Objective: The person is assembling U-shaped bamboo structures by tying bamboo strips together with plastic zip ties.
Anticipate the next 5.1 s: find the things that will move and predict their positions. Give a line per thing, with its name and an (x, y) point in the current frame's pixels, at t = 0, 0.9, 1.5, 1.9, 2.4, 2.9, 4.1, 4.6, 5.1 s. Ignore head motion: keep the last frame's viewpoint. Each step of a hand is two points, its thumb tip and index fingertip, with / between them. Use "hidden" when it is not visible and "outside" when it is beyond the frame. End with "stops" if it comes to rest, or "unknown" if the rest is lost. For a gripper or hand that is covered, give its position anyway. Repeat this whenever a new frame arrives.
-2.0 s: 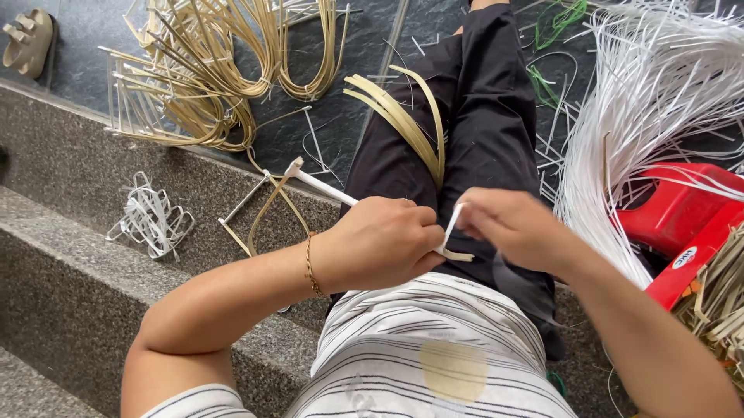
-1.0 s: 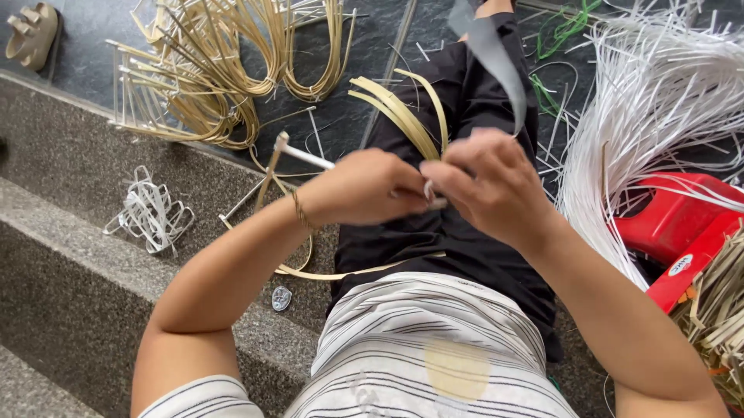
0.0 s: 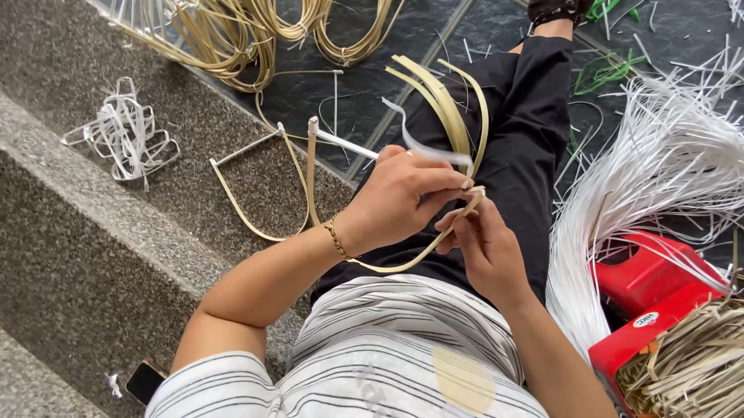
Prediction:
U-shaped bamboo frame with white crossbar: (366, 250) (367, 242) (361, 208) (351, 265) (367, 235) (359, 218) (359, 221) (362, 219) (362, 209)
white plastic tie strip: (418, 142) (414, 230) (386, 215) (423, 142) (446, 141) (536, 182) (434, 293) (584, 188) (491, 278)
left hand: (459, 197)/(466, 190) (458, 210)/(475, 194) (469, 209)/(471, 197) (432, 239)/(431, 237) (464, 203)/(456, 204) (472, 234)/(458, 220) (458, 232)/(466, 225) (470, 236)/(477, 226) (474, 237)/(471, 226)
right hand: (459, 219)/(454, 196) (463, 220)/(459, 201) (460, 219)/(469, 184) (431, 230)/(425, 215) (461, 226)/(457, 227) (508, 197)/(485, 208) (488, 243)/(479, 231) (526, 221)/(509, 224) (503, 262)/(485, 239)

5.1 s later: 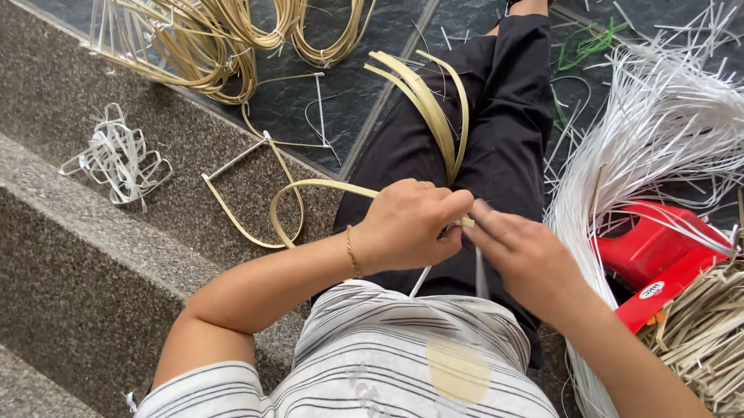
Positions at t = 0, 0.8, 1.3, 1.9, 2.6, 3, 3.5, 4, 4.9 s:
U-shaped bamboo frame with white crossbar: (343, 215) (351, 226) (363, 204) (369, 220) (365, 219) (367, 221) (375, 230) (377, 229) (464, 208)
white plastic tie strip: (480, 267) (464, 257) (438, 232) (447, 165) (477, 185) (470, 186) (465, 183) (465, 193) (442, 160)
left hand: (456, 229)/(451, 219) (455, 228)/(452, 217) (453, 206)/(445, 196) (460, 205)/(457, 195) (462, 195)/(455, 187) (455, 206)/(453, 194) (450, 192)/(464, 182) (450, 192)/(468, 182) (449, 138)/(460, 132)
right hand: (490, 251)/(469, 230) (469, 279)/(468, 269) (480, 183)/(454, 208) (487, 164)/(476, 147) (475, 191)/(484, 159) (469, 171)/(466, 174) (466, 196)/(452, 183) (452, 213)/(457, 214) (494, 393)/(503, 382)

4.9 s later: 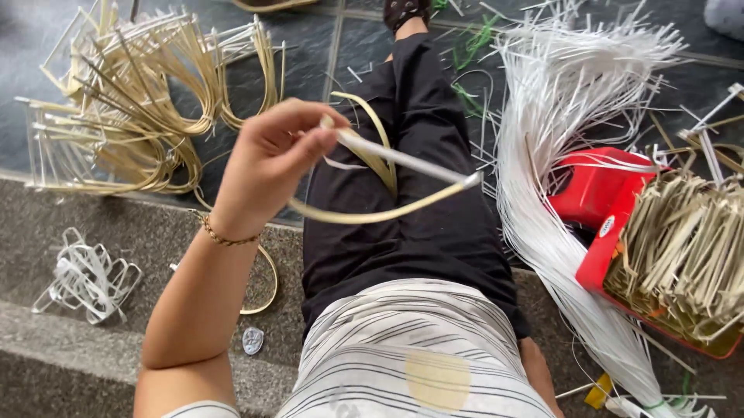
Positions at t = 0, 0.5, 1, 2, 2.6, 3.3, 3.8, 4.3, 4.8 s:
U-shaped bamboo frame with white crossbar: (378, 197) (476, 109) (506, 89) (509, 109) (513, 120) (512, 108) (509, 103) (487, 137) (473, 175)
white plastic tie strip: (341, 163) (396, 148) (413, 152) (425, 163) (400, 162) (430, 162) (430, 157) hidden hidden
green-handled scissors: hidden (550, 355) (473, 257) (472, 246) (483, 246) (454, 255) (449, 251) (558, 242) hidden
left hand: (336, 142)/(346, 133) (341, 137)/(345, 131) (379, 163)/(380, 153) (376, 166)/(380, 155) (371, 172)/(373, 158) (377, 166)/(380, 157) (380, 169)/(382, 159) (340, 137)/(346, 130) (315, 123)/(323, 103)
right hand: (517, 358)/(522, 344) (550, 351)/(558, 336) (492, 271)/(469, 260) (484, 274)/(475, 252) (492, 267)/(486, 249) (458, 276)/(457, 251) (452, 272)/(453, 246) (536, 258)/(551, 244) (531, 216)/(521, 193)

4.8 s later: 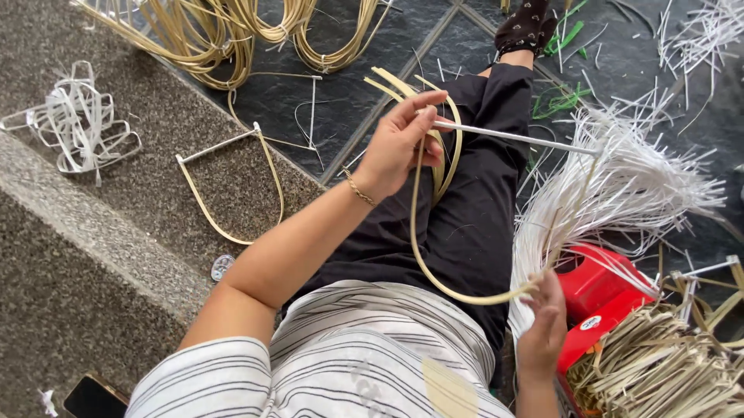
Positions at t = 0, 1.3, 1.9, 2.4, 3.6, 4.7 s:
U-shaped bamboo frame with white crossbar: (494, 232) (230, 177) stops
long flat bamboo strip: (457, 128) (458, 104) (390, 71) (412, 104) (388, 266) (342, 243)
left hand: (431, 112)/(445, 98) (481, 132)/(487, 125) (388, 76)/(395, 69) (381, 106)/(384, 96) (460, 179)/(475, 172) (465, 214)/(475, 201)
right hand: (545, 302)/(541, 277) (479, 258)/(481, 240) (407, 242)/(439, 191) (381, 240)/(387, 202) (601, 363)/(598, 365) (463, 238)/(446, 227)

